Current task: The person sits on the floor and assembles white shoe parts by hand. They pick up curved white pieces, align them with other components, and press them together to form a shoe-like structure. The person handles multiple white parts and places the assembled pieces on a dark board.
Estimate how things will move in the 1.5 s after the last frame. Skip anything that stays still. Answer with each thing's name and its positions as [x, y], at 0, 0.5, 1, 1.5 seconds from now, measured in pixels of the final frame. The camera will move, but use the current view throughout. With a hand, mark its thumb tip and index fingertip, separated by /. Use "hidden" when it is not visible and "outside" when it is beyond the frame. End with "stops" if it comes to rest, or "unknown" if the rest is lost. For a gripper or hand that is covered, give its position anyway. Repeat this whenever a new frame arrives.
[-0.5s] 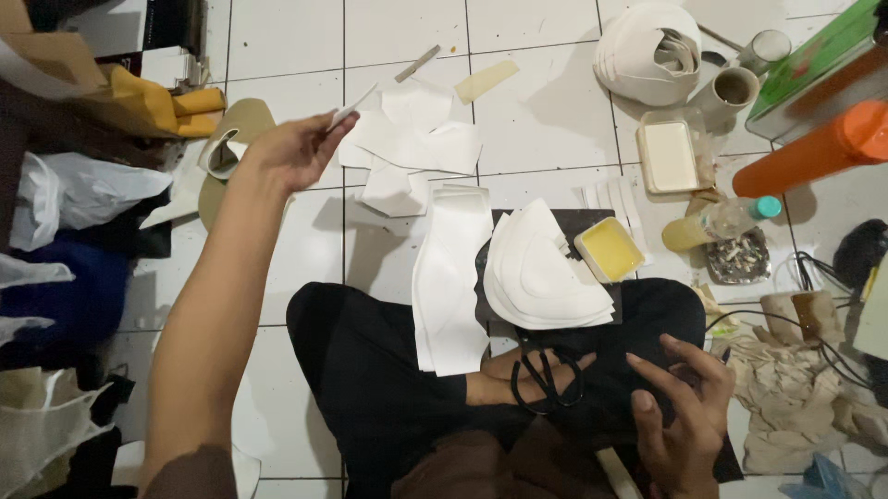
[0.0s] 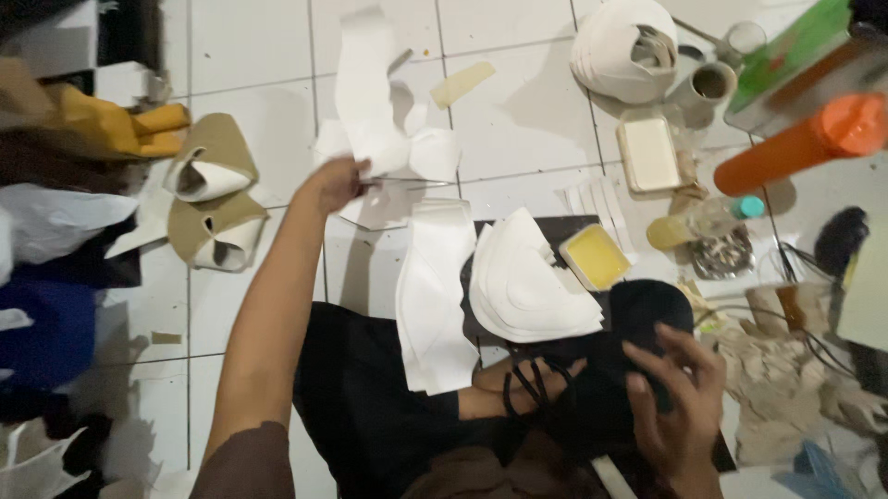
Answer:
long white wavy shoe strip: [368, 94] [391, 150] stops
long white wavy shoe strip: [437, 297] [437, 297] [450, 298] [461, 349]
left hand: [372, 168]/[370, 165] [455, 255]/[419, 229] [450, 249]/[414, 231] [466, 324]/[459, 320]
right hand: [639, 379]/[633, 355] [574, 283]/[587, 265] [601, 318]/[610, 298] [611, 325]/[636, 328]

